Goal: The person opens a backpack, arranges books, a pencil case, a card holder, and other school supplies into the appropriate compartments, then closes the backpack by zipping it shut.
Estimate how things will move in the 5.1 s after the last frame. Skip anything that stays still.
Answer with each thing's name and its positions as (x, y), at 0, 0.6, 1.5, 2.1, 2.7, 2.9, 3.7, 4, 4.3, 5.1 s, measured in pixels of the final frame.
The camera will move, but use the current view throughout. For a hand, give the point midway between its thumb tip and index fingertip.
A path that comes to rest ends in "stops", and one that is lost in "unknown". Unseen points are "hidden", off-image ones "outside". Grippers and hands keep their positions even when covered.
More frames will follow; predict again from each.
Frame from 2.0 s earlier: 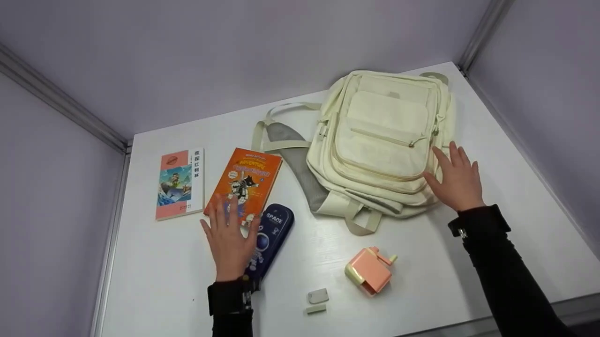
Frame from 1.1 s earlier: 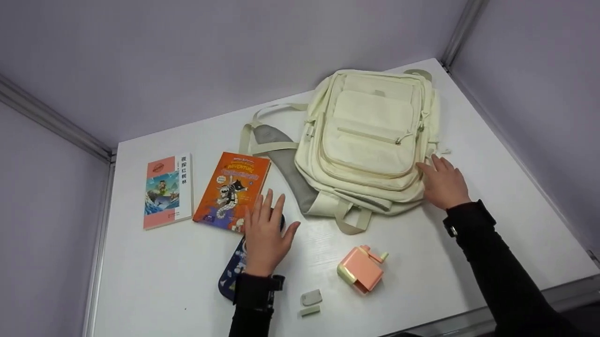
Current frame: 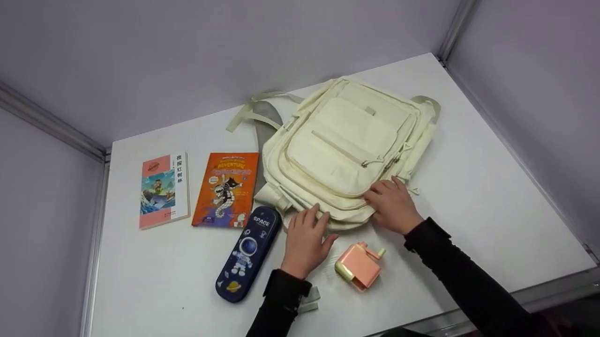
cream backpack: (345, 152) (345, 157) (344, 157) (344, 159) (341, 166) (342, 167) (342, 167) (345, 167) (347, 167) (350, 165)
left hand: (333, 222) (340, 219) (335, 214) (343, 221) (401, 220) (399, 213) (393, 221) (383, 231) (373, 240) (341, 250)
right hand: (367, 198) (363, 208) (397, 185) (397, 182) (395, 184) (394, 186) (394, 186) (395, 183) (398, 181) (406, 174)

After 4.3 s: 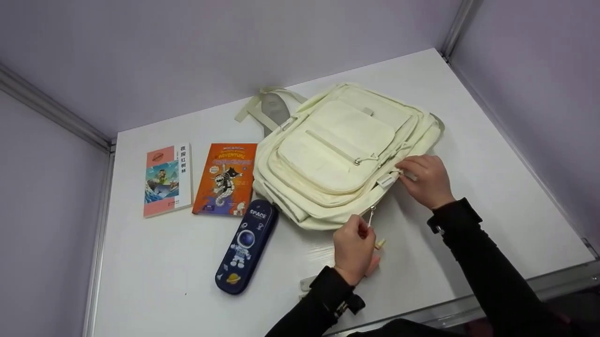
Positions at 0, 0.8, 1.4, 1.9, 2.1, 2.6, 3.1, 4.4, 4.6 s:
cream backpack: (343, 154) (347, 153) (347, 151) (350, 147) (350, 146) (354, 147) (351, 155) (358, 155) (361, 156)
left hand: (368, 227) (336, 237) (308, 230) (285, 212) (277, 208) (285, 209) (306, 214) (307, 222) (303, 217)
right hand: (396, 169) (404, 162) (405, 158) (410, 153) (411, 152) (413, 156) (411, 171) (357, 206) (367, 204)

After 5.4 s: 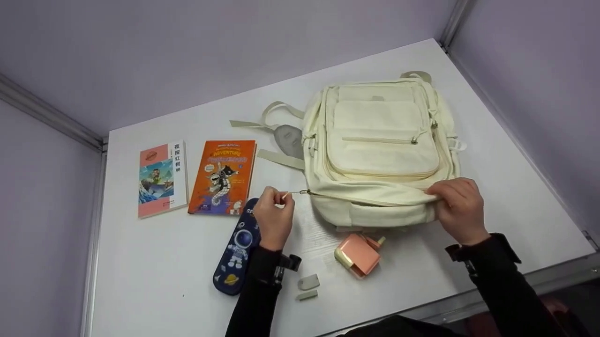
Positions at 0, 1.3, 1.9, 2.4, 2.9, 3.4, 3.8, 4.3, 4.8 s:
cream backpack: (379, 151) (374, 154) (364, 150) (354, 147) (348, 149) (346, 150) stops
left hand: (283, 197) (271, 176) (277, 169) (277, 176) (229, 211) (193, 214) (196, 211) (203, 209) (200, 208)
right hand: (433, 190) (453, 186) (433, 186) (412, 191) (394, 188) (391, 175) (388, 162) (392, 145) (395, 130)

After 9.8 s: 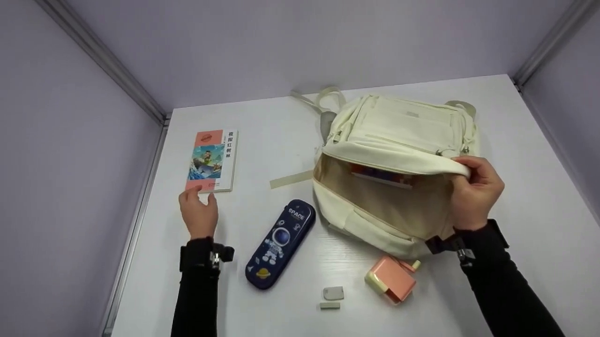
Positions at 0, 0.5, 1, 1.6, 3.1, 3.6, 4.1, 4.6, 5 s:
pink and white illustrated book: (212, 161) (212, 161) (218, 173) (245, 192) (256, 190) (255, 190) (255, 187) (254, 190) (301, 215)
left hand: (209, 190) (219, 189) (226, 207) (234, 226) (235, 207) (234, 207) (233, 199) (225, 203) (260, 219)

